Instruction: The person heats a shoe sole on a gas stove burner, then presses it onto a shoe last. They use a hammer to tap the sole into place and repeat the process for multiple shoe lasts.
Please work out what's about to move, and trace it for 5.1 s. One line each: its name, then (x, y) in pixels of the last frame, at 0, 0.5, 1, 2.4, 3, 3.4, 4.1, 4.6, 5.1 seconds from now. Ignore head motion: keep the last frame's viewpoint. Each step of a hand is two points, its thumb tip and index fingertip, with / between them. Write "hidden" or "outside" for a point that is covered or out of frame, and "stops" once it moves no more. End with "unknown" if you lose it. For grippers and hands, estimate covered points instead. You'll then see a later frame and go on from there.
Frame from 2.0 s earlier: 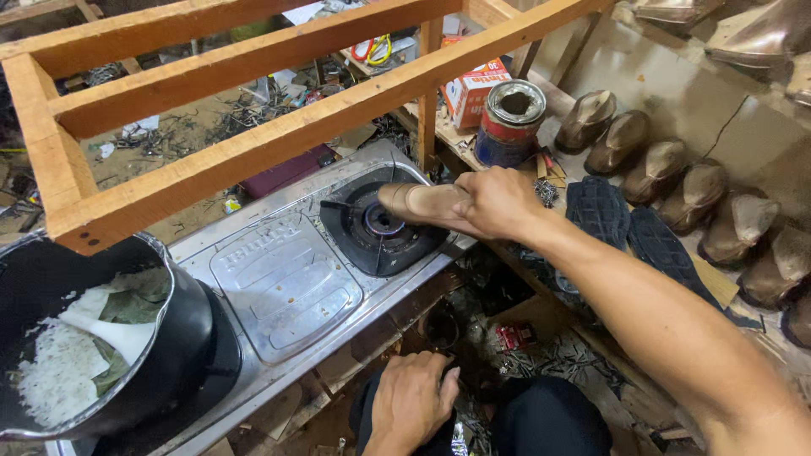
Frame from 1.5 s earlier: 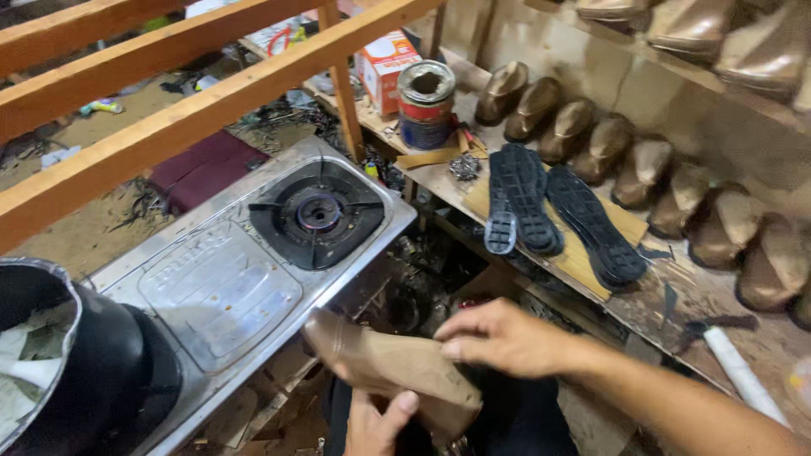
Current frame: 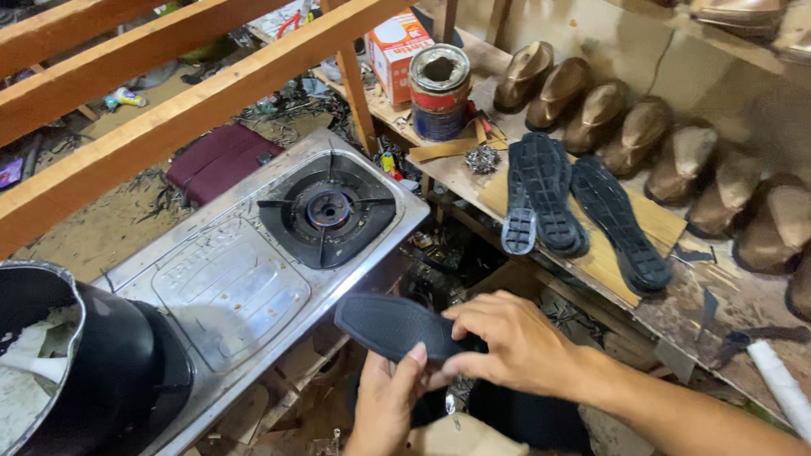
shoe last with bronze upper: (464, 440) (464, 440) (464, 440) (418, 427) outside outside outside outside outside
black rubber shoe sole: (416, 333) (349, 185) (304, 170) (339, 200) outside outside outside outside outside
left hand: (417, 349)/(423, 330) (322, 251)/(298, 221) (288, 194)/(271, 178) (509, 445)/(525, 401) outside outside outside outside outside
right hand: (454, 363)/(464, 329) (366, 201)/(382, 198) (326, 175)/(332, 160) (386, 233)/(394, 195) outside outside outside outside outside

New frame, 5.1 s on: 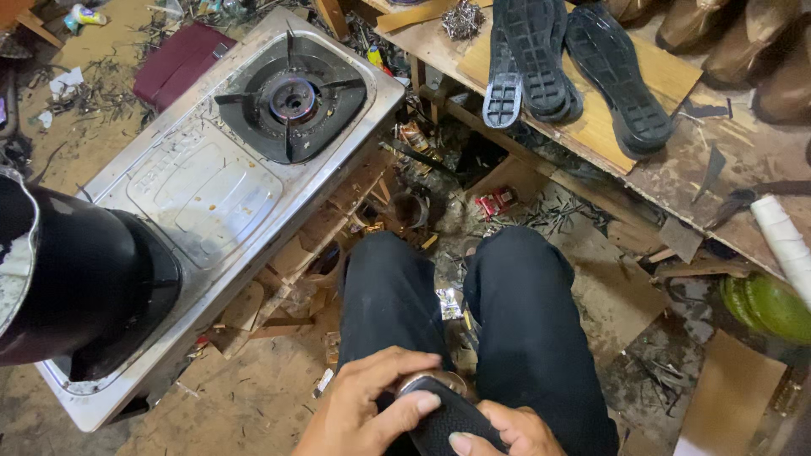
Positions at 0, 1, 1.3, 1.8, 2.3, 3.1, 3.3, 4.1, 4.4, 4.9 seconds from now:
shoe last with bronze upper: (437, 384) (448, 400) (443, 402) (436, 407) (455, 351) (454, 313) (455, 265) (447, 226) (440, 253) (464, 300)
black rubber shoe sole: (450, 424) (436, 435) (430, 439) (419, 443) (454, 399) (473, 330) (462, 309) (455, 256) (457, 259) (484, 330)
left hand: (425, 394)/(432, 370) (425, 414)/(429, 396) (423, 404)/(422, 396) (416, 411)/(410, 400) (386, 378)/(381, 370) (452, 379)/(440, 354) (440, 312)/(432, 288) (442, 234)/(429, 232) (440, 236)/(431, 187) (472, 315)/(470, 269)
right hand: (463, 444)/(453, 431) (455, 439)/(469, 455) (448, 438)/(475, 454) (438, 444)/outside (508, 401)/(497, 350) (487, 301)/(488, 273) (478, 297)/(481, 273) (476, 256)/(483, 241) (478, 263)/(482, 251) (501, 329)/(502, 301)

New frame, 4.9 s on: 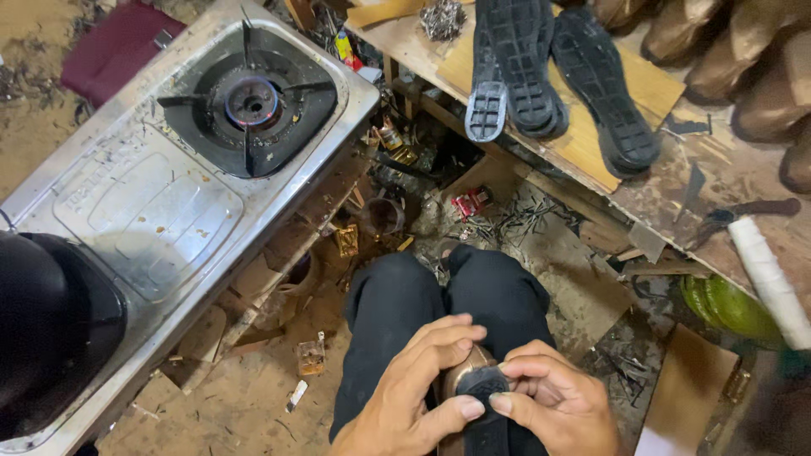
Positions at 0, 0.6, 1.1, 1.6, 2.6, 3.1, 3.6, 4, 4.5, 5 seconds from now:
shoe last with bronze upper: (461, 377) outside outside outside outside (471, 423) (464, 412) (497, 403) (502, 412) (487, 413)
black rubber shoe sole: (484, 415) outside outside outside outside (480, 454) (508, 432) (530, 421) (536, 437) (520, 440)
left hand: (474, 412)/(469, 351) outside outside outside outside outside/(447, 420) (512, 444)/(504, 389) (521, 441)/(514, 379) (524, 455)/(532, 396) outside/(519, 397)
right hand: (499, 400)/(500, 369) outside outside outside outside (516, 451)/(522, 420) (527, 436)/(538, 428) (551, 423)/(560, 393) (566, 441)/(556, 407) (542, 445)/(534, 408)

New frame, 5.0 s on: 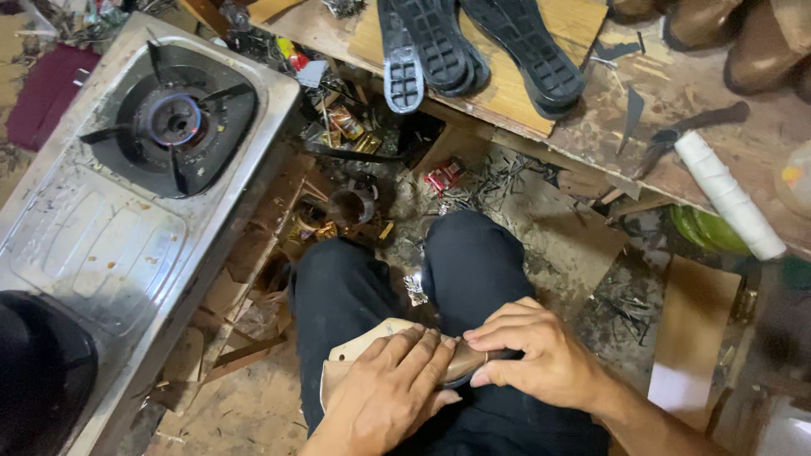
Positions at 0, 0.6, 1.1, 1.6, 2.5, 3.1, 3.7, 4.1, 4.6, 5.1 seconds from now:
shoe last with bronze upper: (424, 361) (402, 375) (421, 392) (421, 423) (347, 361) (361, 348) (379, 345) (347, 356) (342, 415) (396, 440)
black rubber shoe sole: (459, 380) (447, 395) (452, 420) (465, 438) (348, 397) (369, 381) (384, 379) (349, 397) outside (419, 419)
left hand: (451, 400)/(449, 338) (439, 411)/(437, 349) (444, 434)/(446, 371) outside/(447, 399) (324, 421)/(309, 365) (339, 404)/(326, 354) (351, 405)/(336, 352) (314, 420)/(289, 369) outside/(309, 408) (343, 334)/(378, 324)
right hand: (483, 382)/(473, 348) (458, 397)/(460, 348) (493, 420)/(482, 369) (506, 417)/(493, 374) (378, 401)/(385, 374) (409, 385)/(403, 339) (440, 362)/(434, 342) (415, 384)/(409, 336) (375, 427)/(369, 392) (650, 213)/(676, 186)

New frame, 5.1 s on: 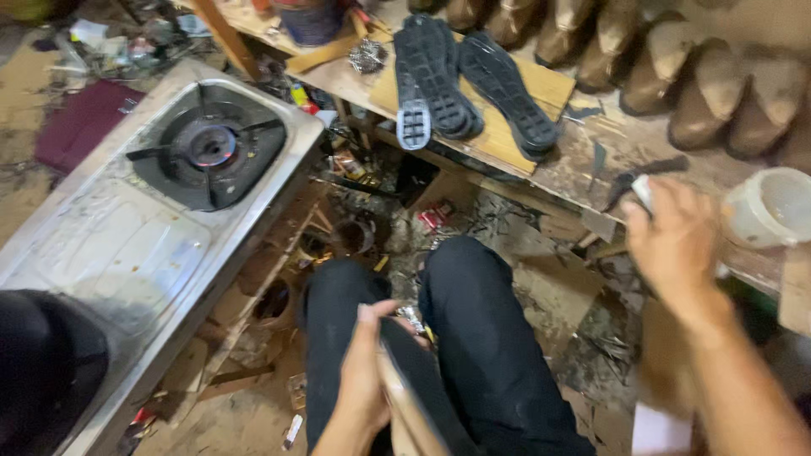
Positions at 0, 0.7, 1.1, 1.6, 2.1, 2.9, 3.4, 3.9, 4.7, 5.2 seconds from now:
shoe last with bronze upper: (408, 408) (430, 375) (411, 319) (406, 299) (414, 329) (480, 455) (495, 397) (415, 354) (397, 312) (410, 321)
black rubber shoe sole: (428, 390) (451, 356) (436, 307) (430, 292) (424, 313) (501, 455) (464, 394) (439, 354) (421, 302) (440, 310)
hammer with white wrapped handle: (659, 209) (547, 442) (538, 379) (510, 333) (541, 386) (620, 452) (637, 449) outside (506, 375) (536, 361)
left hand: (366, 313)/(394, 310) (410, 281)/(424, 290) (408, 245)/(416, 258) (431, 254)/(413, 248) (437, 338)/(423, 287) (491, 433)/(501, 377) outside/(481, 390) (406, 366)/(452, 368) (402, 340)/(412, 320) (401, 333)/(392, 290)
right hand: (609, 214)/(627, 195) (520, 406)/(509, 383) (482, 334)/(484, 328) (451, 257)/(448, 262) (476, 354)/(467, 318) (561, 433)/(540, 410) (570, 424)/(571, 378) outside/(500, 429) (453, 305)/(451, 308) (479, 308)/(468, 308)

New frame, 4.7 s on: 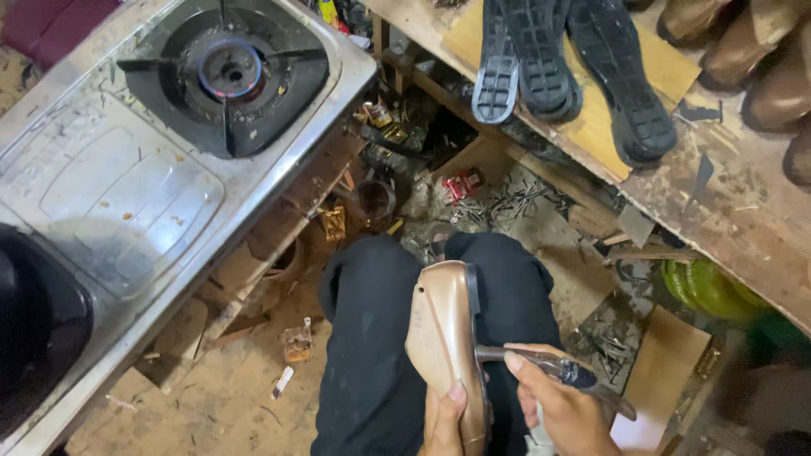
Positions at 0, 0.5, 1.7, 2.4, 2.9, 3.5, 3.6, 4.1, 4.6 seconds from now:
shoe last with bronze upper: (447, 348) (487, 397) (490, 333) outside outside outside outside outside (481, 428)
black rubber shoe sole: (478, 342) (527, 392) (519, 323) outside outside outside outside outside (511, 430)
hammer with white wrapped handle: (542, 415) (598, 421) (582, 344) outside outside outside outside outside outside
left hand: (455, 390)/(460, 356) (480, 419)/(462, 345) (502, 297)/(490, 281) outside outside outside outside outside (476, 432)/(502, 424)
right hand: (522, 362)/(513, 356) (558, 378)/(537, 366) (552, 312)/(545, 323) outside outside outside outside outside outside

